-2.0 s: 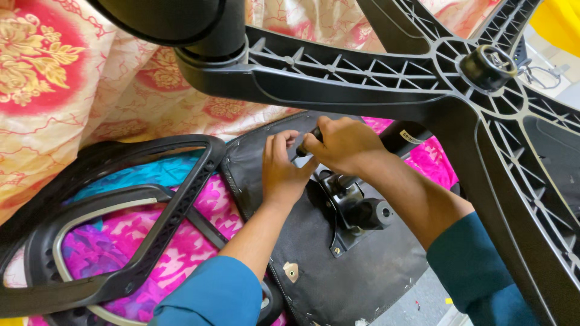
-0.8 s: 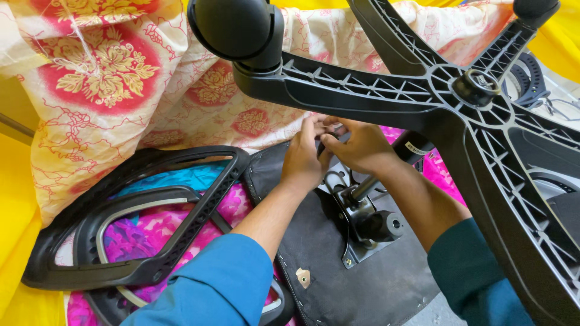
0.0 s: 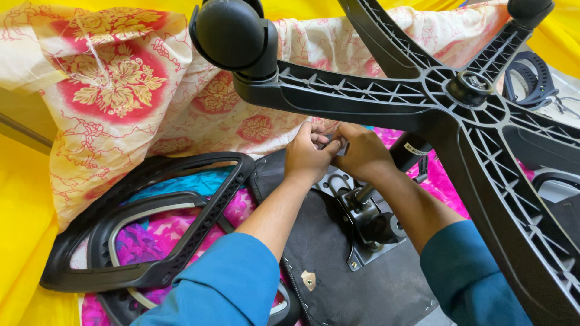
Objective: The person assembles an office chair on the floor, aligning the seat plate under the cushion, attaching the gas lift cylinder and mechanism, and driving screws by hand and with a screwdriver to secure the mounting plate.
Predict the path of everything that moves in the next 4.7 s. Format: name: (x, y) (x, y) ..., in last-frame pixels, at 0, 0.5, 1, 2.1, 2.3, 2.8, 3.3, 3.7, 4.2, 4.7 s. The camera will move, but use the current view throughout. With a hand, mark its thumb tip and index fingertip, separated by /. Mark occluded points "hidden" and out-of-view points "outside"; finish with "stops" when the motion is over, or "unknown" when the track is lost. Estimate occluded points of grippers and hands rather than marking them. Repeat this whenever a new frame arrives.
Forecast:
left hand: (342, 142)/(323, 133) (338, 145)/(322, 125) (338, 144)/(325, 130) (333, 145)/(321, 135) (340, 145)/(326, 140) (337, 144)/(324, 131) (342, 148)/(325, 140) (337, 148)/(321, 129) (338, 147)/(323, 138) (327, 145)/(323, 137)
right hand: (327, 155)/(333, 138) (329, 160)/(322, 141) (332, 158)/(328, 135) (331, 158)/(321, 137) (331, 157)/(329, 139) (330, 159)/(326, 140) (329, 159)/(336, 141) (328, 161)/(326, 142) (326, 159)/(337, 142) (327, 159)/(331, 138)

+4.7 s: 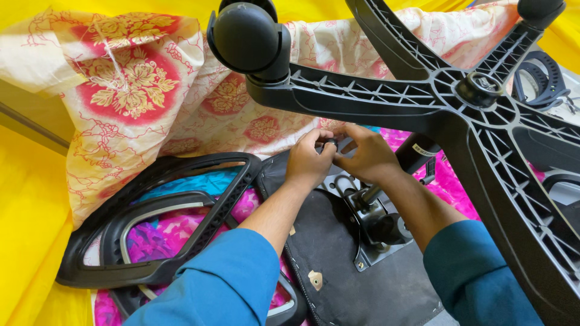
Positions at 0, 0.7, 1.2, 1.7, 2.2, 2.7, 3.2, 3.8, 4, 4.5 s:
left hand: (332, 144)/(328, 136) (338, 141)/(320, 126) (332, 143)/(325, 134) (345, 146)/(326, 137) (341, 141)/(326, 129) (344, 151)/(325, 152) (342, 148)/(329, 142) (334, 143)/(323, 124) (343, 149)/(325, 129) (338, 142)/(329, 133)
right hand: (332, 157)/(336, 136) (331, 159)/(333, 133) (331, 153)/(333, 140) (330, 155)/(341, 138) (330, 158)/(326, 138) (335, 153)/(347, 152) (327, 160)/(346, 155) (336, 153)/(325, 134) stops

